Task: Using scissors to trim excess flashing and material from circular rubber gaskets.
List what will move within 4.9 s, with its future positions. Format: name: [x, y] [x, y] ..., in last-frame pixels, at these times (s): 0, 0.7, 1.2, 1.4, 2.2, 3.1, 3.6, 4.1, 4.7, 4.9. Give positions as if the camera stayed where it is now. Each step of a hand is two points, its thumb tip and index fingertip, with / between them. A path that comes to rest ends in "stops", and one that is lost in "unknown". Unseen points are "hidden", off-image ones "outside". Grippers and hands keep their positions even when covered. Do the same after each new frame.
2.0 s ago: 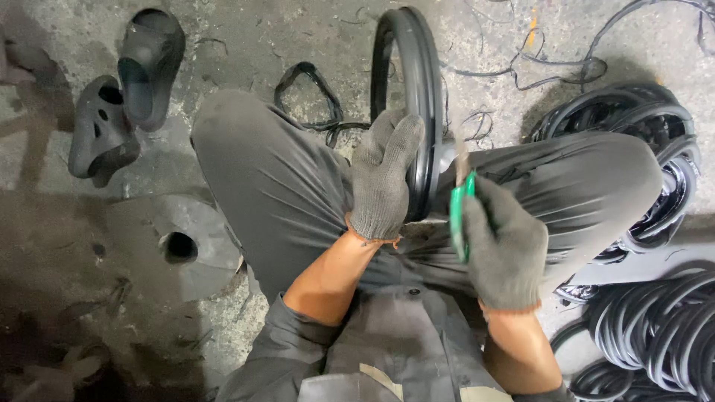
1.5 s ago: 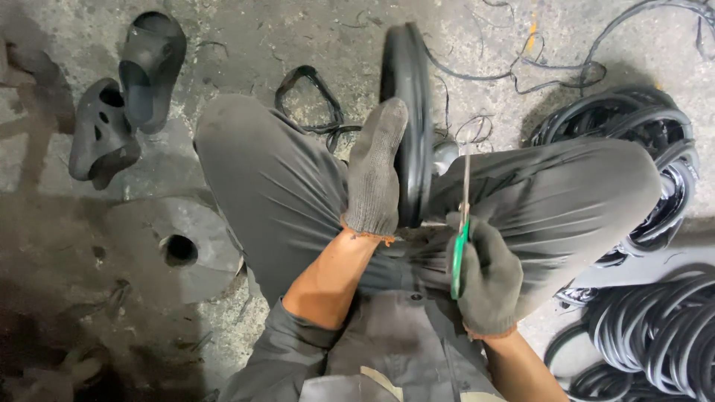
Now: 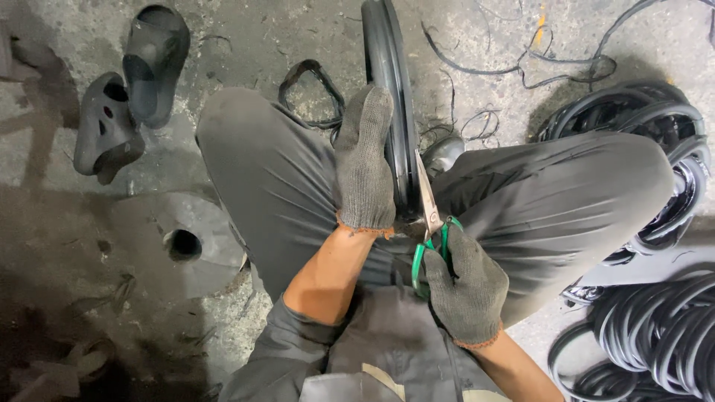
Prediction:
black rubber ring gasket: [398, 106] [410, 105] [416, 115] [415, 115] [392, 111] [422, 109] [402, 117] [396, 113] [403, 112] [420, 107]
green-handled scissors: [433, 223] [441, 211] [474, 194] [451, 219] [431, 230] [463, 199] [443, 234] [435, 229] [438, 219] [455, 202]
left hand: [378, 101]/[384, 86] [396, 106]/[412, 93] [398, 111]/[403, 96] [396, 105]/[410, 100] [364, 94]/[376, 82] [411, 110]/[422, 106] [377, 98]/[396, 92] [372, 96]/[390, 90] [381, 100]/[395, 91] [413, 109]/[420, 114]
right hand: [431, 253]/[448, 225] [438, 242]/[456, 211] [462, 222]/[454, 198] [458, 245]/[458, 219] [428, 255]/[444, 231] [465, 214]/[474, 190] [445, 258]/[454, 232] [434, 256]/[449, 232] [436, 249]/[454, 222] [451, 230]/[469, 201]

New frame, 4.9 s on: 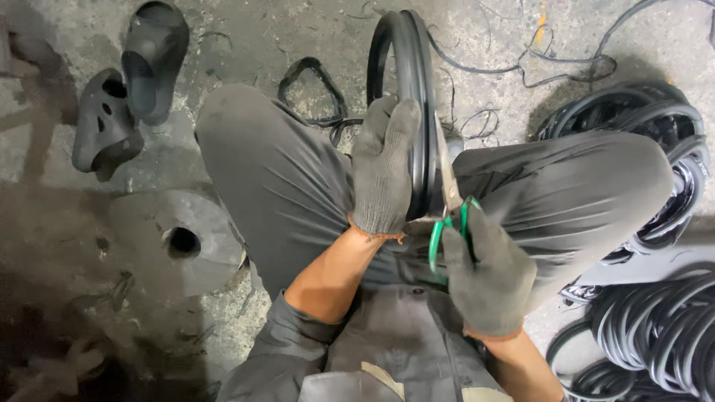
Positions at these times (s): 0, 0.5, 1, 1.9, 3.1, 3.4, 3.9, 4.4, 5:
black rubber ring gasket: [417, 106] [407, 112] [388, 109] [391, 109] [395, 104] [414, 101] [414, 110] [398, 102] [386, 109]
green-handled scissors: [452, 201] [455, 213] [432, 228] [428, 213] [428, 211] [447, 186] [461, 211] [439, 223] [430, 233]
left hand: [409, 108]/[417, 113] [386, 100]/[393, 88] [365, 90]/[382, 86] [369, 92]/[386, 91] [381, 104]/[390, 102] [408, 120]/[419, 123] [392, 111]/[411, 108] [380, 97]/[392, 89] [359, 91]/[369, 79]
right hand: [449, 229]/[466, 200] [460, 237]/[458, 217] [432, 253]/[444, 228] [427, 241]/[440, 213] [429, 239]/[447, 211] [452, 210]/[458, 187] [462, 232]/[459, 209] [441, 250]/[452, 223] [430, 258]/[442, 235]

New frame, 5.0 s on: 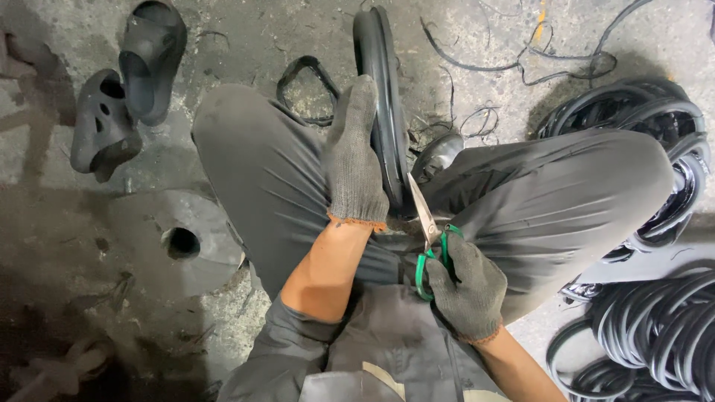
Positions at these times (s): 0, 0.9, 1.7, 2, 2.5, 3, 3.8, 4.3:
black rubber ring gasket: [387, 109] [388, 110] [397, 109] [403, 102] [415, 115] [399, 112] [401, 106] [398, 106]
green-handled scissors: [430, 233] [429, 231] [434, 215] [443, 199] [460, 216] [436, 232] [449, 223] [437, 227]
left hand: [359, 91]/[369, 79] [368, 90]/[380, 84] [380, 101]/[383, 89] [392, 108]/[403, 105] [395, 109]/[406, 96] [376, 100]/[382, 87] stops
right hand: [431, 259]/[443, 236] [425, 259]/[444, 238] [431, 241]/[449, 214] [445, 226]/[458, 198] [464, 240]/[454, 218] [436, 259]/[449, 234] [452, 245]/[464, 221] [441, 254]/[451, 234]

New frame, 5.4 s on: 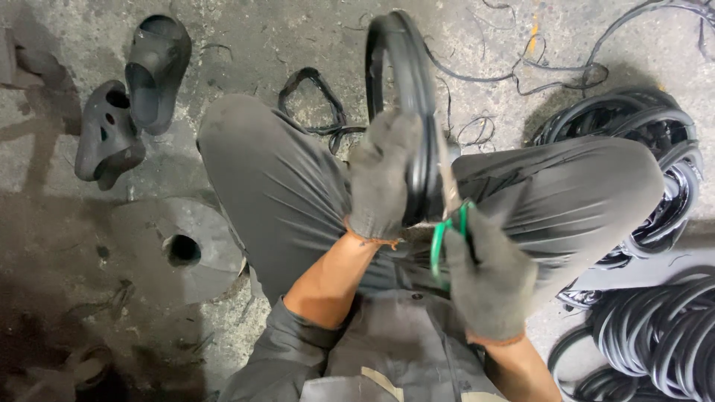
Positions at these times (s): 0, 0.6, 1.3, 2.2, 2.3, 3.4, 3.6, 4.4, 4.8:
black rubber ring gasket: [416, 109] [420, 125] [403, 117] [420, 115] [420, 118] [407, 117] [413, 114] [395, 119] [394, 119]
green-handled scissors: [451, 203] [453, 216] [433, 237] [453, 203] [463, 205] [442, 218] [446, 211] [435, 231] [434, 232]
left hand: [408, 121]/[424, 133] [402, 120]/[422, 121] [379, 99]/[388, 84] [409, 111]/[418, 105] [402, 112]/[415, 108] [390, 109]/[401, 104] [400, 112]/[409, 107] [371, 102]/[387, 94] [369, 101]/[388, 97]
right hand: [450, 230]/[465, 204] [456, 239]/[458, 216] [434, 261]/[446, 244] [454, 230]/[464, 204] [461, 231]/[467, 208] [440, 248]/[458, 225] [450, 239]/[461, 212] [434, 258]/[449, 235] [434, 259]/[449, 236]

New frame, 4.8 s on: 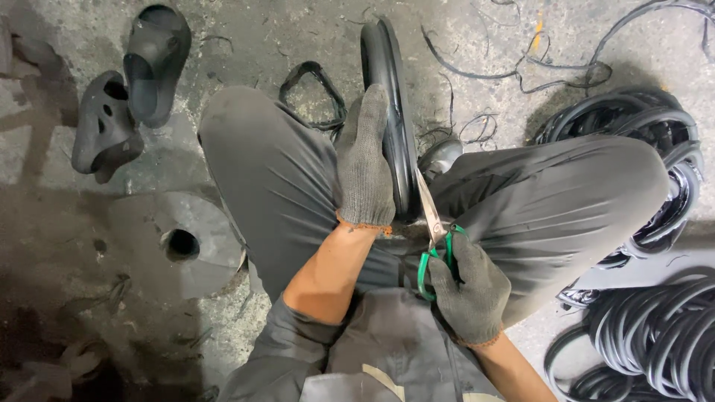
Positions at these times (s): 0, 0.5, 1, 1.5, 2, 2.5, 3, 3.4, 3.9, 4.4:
black rubber ring gasket: [397, 116] [397, 117] [400, 115] [418, 116] [398, 107] [393, 113] [394, 113] [395, 109] [418, 103] [404, 114]
green-handled scissors: [436, 231] [433, 229] [436, 222] [471, 195] [437, 232] [431, 229] [433, 220] [434, 217] [482, 171] [446, 216]
left hand: [372, 97]/[391, 93] [374, 98]/[388, 91] [379, 98]/[393, 91] [399, 112]/[418, 117] [372, 99]/[384, 85] [367, 97]/[379, 84] [370, 100]/[387, 91] [372, 99]/[391, 97] [403, 120]/[412, 108] [382, 104]/[392, 89]
right hand: [434, 258]/[450, 235] [431, 258]/[448, 231] [436, 254]/[452, 224] [471, 220]/[467, 205] [440, 258]/[453, 234] [432, 255]/[446, 233] [430, 248]/[449, 220] [431, 248]/[451, 220] [478, 199]/[458, 190] [448, 242]/[458, 219]

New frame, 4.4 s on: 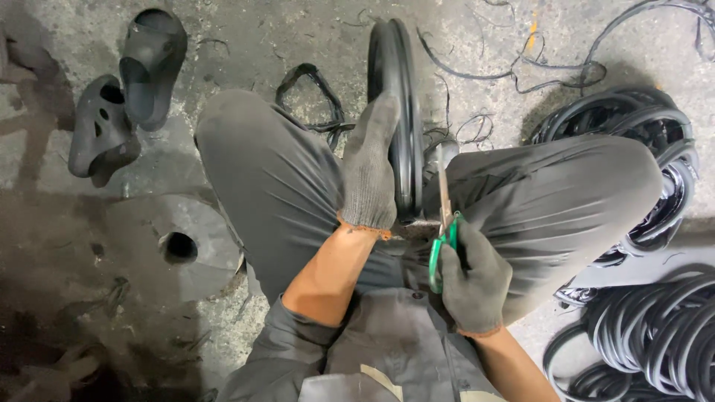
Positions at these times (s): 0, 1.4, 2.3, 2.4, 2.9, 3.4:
black rubber ring gasket: [404, 117] [423, 113] [392, 119] [395, 119] [399, 116] [401, 115]
green-handled scissors: [446, 219] [455, 204] [433, 236] [433, 232] stops
left hand: [383, 107]/[393, 93] [417, 114]/[429, 119] [367, 103]/[382, 91] [370, 99]/[392, 93] [380, 96]/[394, 96] [383, 98]/[398, 96]
right hand: [448, 244]/[458, 221] [454, 230]/[469, 206] [435, 261]/[447, 238] stops

